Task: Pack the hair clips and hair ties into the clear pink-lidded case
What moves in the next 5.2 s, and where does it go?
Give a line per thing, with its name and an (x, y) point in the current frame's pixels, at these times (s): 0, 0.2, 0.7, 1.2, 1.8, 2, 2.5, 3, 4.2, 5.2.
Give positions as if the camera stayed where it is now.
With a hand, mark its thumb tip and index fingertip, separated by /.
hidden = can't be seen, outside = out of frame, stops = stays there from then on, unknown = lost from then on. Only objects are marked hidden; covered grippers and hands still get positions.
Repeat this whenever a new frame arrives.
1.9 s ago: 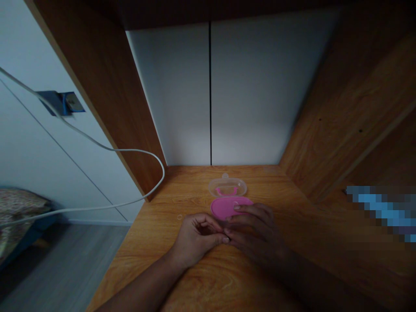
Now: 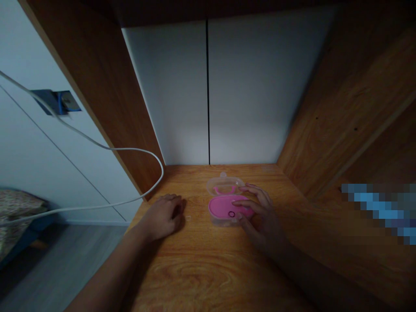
clear plastic case with pink handle: (228, 208) (228, 208) (228, 208) (228, 208) (228, 208) (228, 208) (228, 209) (233, 213) (229, 215) (233, 216)
pink oval tray: (229, 207) (229, 207) (229, 207) (229, 207) (229, 207) (229, 207) (231, 209) (236, 220) (232, 221) (236, 223)
small pale yellow hair tie: hidden hidden hidden (211, 217) (225, 232) (231, 214) (233, 207) (233, 211) hidden (230, 217)
left hand: (178, 214)/(181, 215) (182, 215)/(184, 217) (187, 217)/(188, 218) (212, 218)/(208, 218) (226, 234)/(219, 228) (216, 221)/(212, 211) (221, 228)/(211, 193) (230, 238)/(221, 200) (224, 243)/(220, 205) (226, 244)/(223, 206)
right hand: (239, 212)/(234, 205) (240, 212)/(235, 204) (241, 211)/(235, 203) (237, 224)/(230, 217) (232, 229)/(227, 227) (236, 216)/(233, 213) (235, 209)/(235, 204) (233, 213)/(234, 207) (236, 227)/(232, 222) (238, 213)/(235, 209)

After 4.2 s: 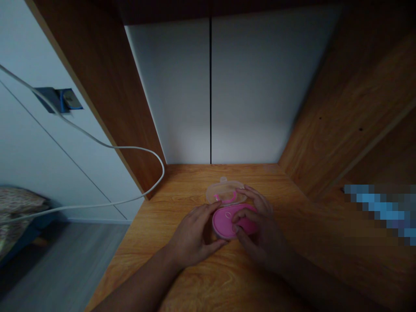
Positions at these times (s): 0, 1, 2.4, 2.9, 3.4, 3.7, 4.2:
pink oval tray: (235, 221) (239, 223) (227, 214) (226, 216) (225, 215) (226, 214) (225, 210)
small black hair tie: (234, 214) (234, 214) (225, 219) (222, 221) (222, 220) (223, 218) (222, 213)
left hand: (226, 243)/(223, 204) (228, 244)/(226, 206) (227, 237)/(218, 201) (227, 233)/(216, 205) (226, 230)/(215, 205) (225, 227)/(216, 203) (224, 222)/(216, 198)
right hand: (239, 226)/(235, 222) (240, 213)/(238, 209) (233, 227)/(229, 211) (231, 230)/(227, 214) (230, 228)/(227, 213) (231, 226)/(227, 211) (229, 222)/(226, 206)

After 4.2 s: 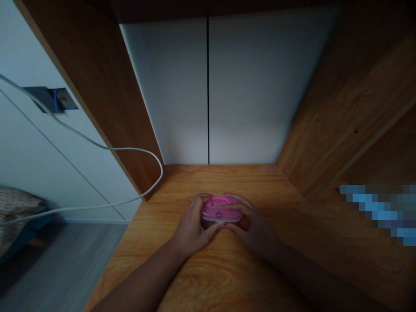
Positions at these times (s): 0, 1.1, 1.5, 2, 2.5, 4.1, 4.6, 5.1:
clear plastic case with pink handle: (222, 213) (290, 175) (294, 183) (294, 183) (294, 183) hidden hidden hidden
pink oval tray: (222, 211) (290, 171) (295, 179) (295, 179) (295, 179) hidden hidden hidden
left hand: (221, 223)/(213, 199) (190, 209)/(183, 215) (189, 222)/(184, 224) (191, 224)/(185, 226) stops
right hand: (226, 223)/(223, 208) (274, 187)/(278, 183) (255, 208)/(268, 220) stops

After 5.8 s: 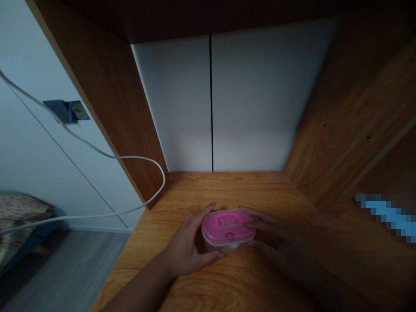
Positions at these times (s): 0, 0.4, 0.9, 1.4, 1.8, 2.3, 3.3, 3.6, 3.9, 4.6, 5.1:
clear plastic case with pink handle: (228, 231) (229, 231) (232, 235) (231, 237) (231, 238) (231, 239) (236, 244) (228, 238) (231, 231) (237, 236) (234, 230)
pink oval tray: (228, 228) (229, 230) (232, 233) (231, 236) (231, 237) (231, 237) (236, 242) (228, 235) (231, 228) (238, 238) (235, 229)
small black hair tie: (229, 236) (230, 238) (238, 240) (240, 240) (241, 242) (240, 241) hidden hidden hidden (243, 247) (237, 238)
left hand: (221, 258)/(212, 205) (223, 256)/(218, 213) (233, 265)/(222, 217) (234, 265)/(222, 223) (236, 267)/(224, 223) (237, 267)/(230, 218) (240, 270)/(235, 224) (234, 264)/(226, 215) (228, 256)/(217, 208) (231, 263)/(216, 206) (224, 252)/(206, 201)
right hand: (250, 240)/(244, 224) (251, 241)/(243, 226) (245, 251)/(239, 221) (247, 249)/(238, 225) (247, 252)/(238, 227) (246, 251)/(236, 227) (250, 249)/(237, 235) (250, 251)/(235, 228) (249, 244)/(241, 222) (263, 234)/(258, 217) (247, 243)/(247, 206)

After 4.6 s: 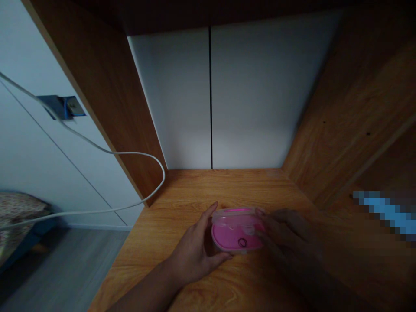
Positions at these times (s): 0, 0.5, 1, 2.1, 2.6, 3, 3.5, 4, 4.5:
clear plastic case with pink handle: (237, 232) (233, 226) (232, 228) (229, 225) (229, 225) (231, 223) stops
pink oval tray: (237, 234) (234, 225) (235, 223) (175, 201) (174, 202) (174, 201) (174, 202) (183, 195) (166, 194)
small black hair tie: (242, 243) (236, 234) (238, 232) (173, 206) (173, 207) (176, 212) (181, 217) (180, 218) (178, 219)
small pale yellow hair tie: hidden (227, 220) (228, 216) (186, 214) (185, 215) stops
small white hair tie: hidden (229, 218) (231, 216) (182, 209) hidden hidden hidden hidden (183, 213)
left hand: (230, 258)/(215, 202) (223, 248)/(206, 198) (227, 251)/(213, 201) (164, 192)/(174, 187) (166, 192)/(168, 185) (168, 193)/(167, 184) (171, 193)/(166, 184) (186, 197)/(176, 183) (176, 194)/(156, 183)
right hand: (263, 229)/(257, 213) (246, 238)/(246, 202) (248, 235)/(246, 208) (244, 240)/(238, 231) (245, 238)/(241, 236) (244, 235)/(241, 235) stops

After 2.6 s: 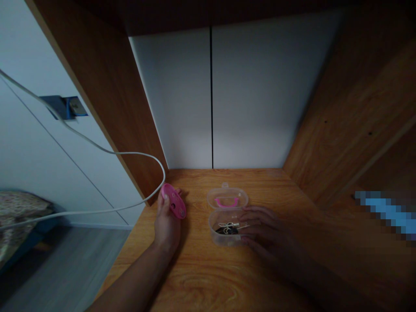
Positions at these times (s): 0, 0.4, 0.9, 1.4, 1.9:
pink oval tray: (174, 201) (175, 201) (175, 201) (184, 194) (167, 193)
small black hair tie: (174, 206) (177, 211) (181, 216) stops
left hand: (166, 191)/(169, 185) (169, 193)/(168, 184) (171, 193)/(167, 183) (187, 196)/(177, 182) (176, 193)/(157, 183)

